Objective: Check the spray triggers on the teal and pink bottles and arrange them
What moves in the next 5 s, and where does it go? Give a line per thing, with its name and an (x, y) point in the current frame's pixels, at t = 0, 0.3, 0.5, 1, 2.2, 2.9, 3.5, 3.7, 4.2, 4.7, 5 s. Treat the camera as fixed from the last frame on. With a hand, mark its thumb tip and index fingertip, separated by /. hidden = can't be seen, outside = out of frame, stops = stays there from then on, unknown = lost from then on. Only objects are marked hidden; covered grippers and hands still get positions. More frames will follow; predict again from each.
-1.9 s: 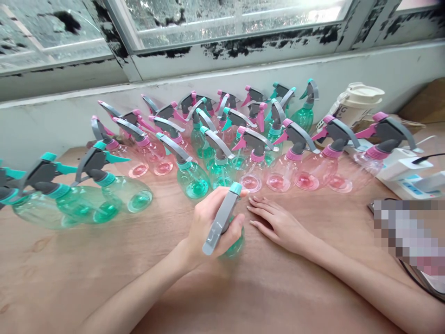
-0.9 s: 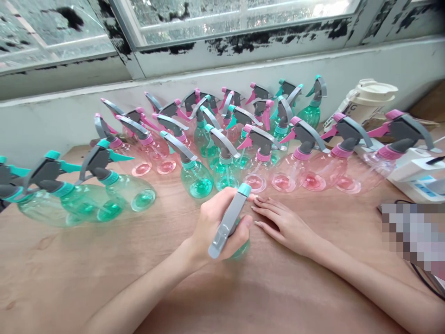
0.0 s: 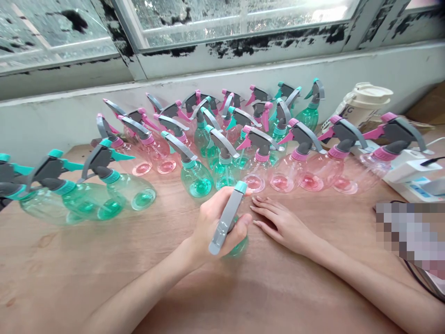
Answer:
left hand: (247, 217)/(253, 196) (247, 217)/(253, 195) (247, 216)/(254, 196) (245, 212)/(252, 203) (245, 211)/(248, 194) (243, 212)/(250, 214) (244, 214)/(251, 196) (245, 215)/(251, 196) (244, 215)/(251, 197) (247, 212)/(249, 204) (247, 215)/(251, 198)

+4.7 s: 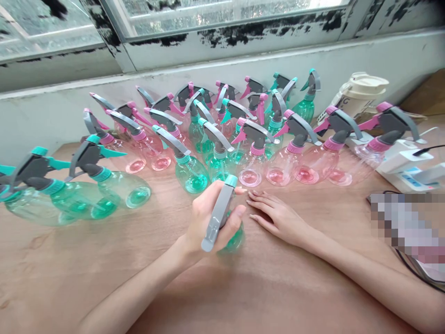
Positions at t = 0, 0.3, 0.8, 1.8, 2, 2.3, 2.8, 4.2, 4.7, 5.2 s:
teal spray bottle with grey handle: (229, 226) (231, 227) (232, 226) (151, 182) (154, 178) (155, 179) (151, 175) stops
teal spray bottle with grey handle: (187, 167) (187, 167) (187, 167) (187, 167) (187, 167) (187, 167) (187, 167) (219, 237) (224, 219) (222, 221)
left hand: (241, 206)/(244, 198) (242, 210)/(246, 192) (244, 216)/(239, 189) (153, 164)/(150, 167) (156, 158)/(155, 162) (158, 169)/(142, 163) (183, 179)/(166, 171) (236, 232)/(230, 188) (236, 207)/(243, 187) (232, 209)/(239, 199)

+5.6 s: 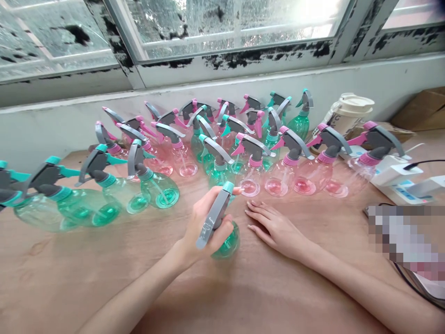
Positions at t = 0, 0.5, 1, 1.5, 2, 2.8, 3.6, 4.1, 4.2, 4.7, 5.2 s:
left hand: (232, 218)/(241, 199) (232, 217)/(242, 200) (233, 213)/(241, 197) (233, 211)/(235, 212) (231, 213)/(236, 192) (230, 211)/(237, 191) (229, 211)/(235, 192) (228, 208)/(231, 189) (228, 208)/(231, 190) (231, 210)/(235, 200) (231, 211)/(235, 193)

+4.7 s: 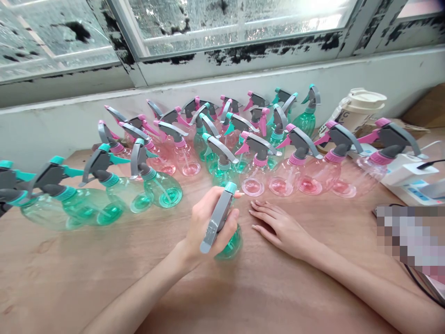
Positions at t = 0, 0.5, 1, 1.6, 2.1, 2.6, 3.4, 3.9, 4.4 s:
teal spray bottle with grey handle: (225, 231) (224, 230) (225, 229) (225, 228) (224, 229) (224, 227) (224, 227) (192, 197) (192, 176)
left hand: (236, 211)/(240, 201) (237, 212)/(240, 194) (236, 211)/(240, 194) (235, 210)/(238, 195) (235, 210)/(238, 203) (232, 207)/(235, 189) (233, 209)/(236, 191) (195, 176)/(197, 170) (194, 153)/(192, 158)

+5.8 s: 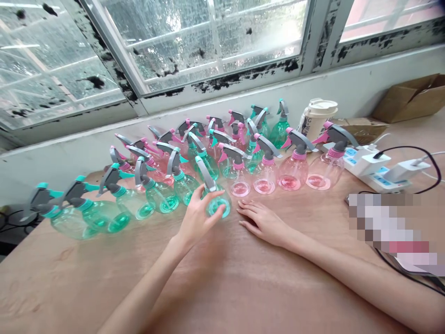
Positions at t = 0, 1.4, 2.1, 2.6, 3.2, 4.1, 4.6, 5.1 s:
pale teal spray bottle with grey handle: (213, 195) (212, 219) (210, 219) stops
left hand: (222, 204)/(224, 193) (219, 210)/(226, 195) (220, 211)/(226, 200) (221, 209)/(225, 204) (222, 208)/(227, 197) (223, 207)/(224, 209) (223, 209)/(228, 198) (224, 209)/(227, 199)

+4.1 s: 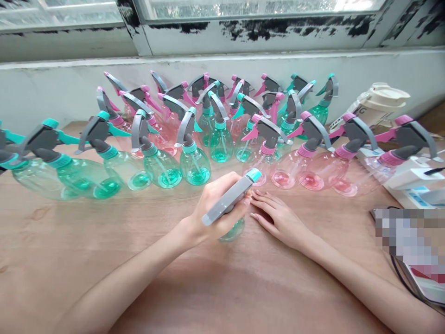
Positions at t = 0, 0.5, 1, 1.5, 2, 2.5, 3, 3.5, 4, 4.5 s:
left hand: (252, 200)/(252, 202) (251, 202)/(258, 189) (251, 202)/(256, 189) (250, 198)/(255, 197) (252, 198)/(256, 187) (251, 196)/(256, 187) (252, 197)/(256, 188) (248, 196)/(250, 201) (247, 197)/(254, 181) (246, 200)/(253, 178)

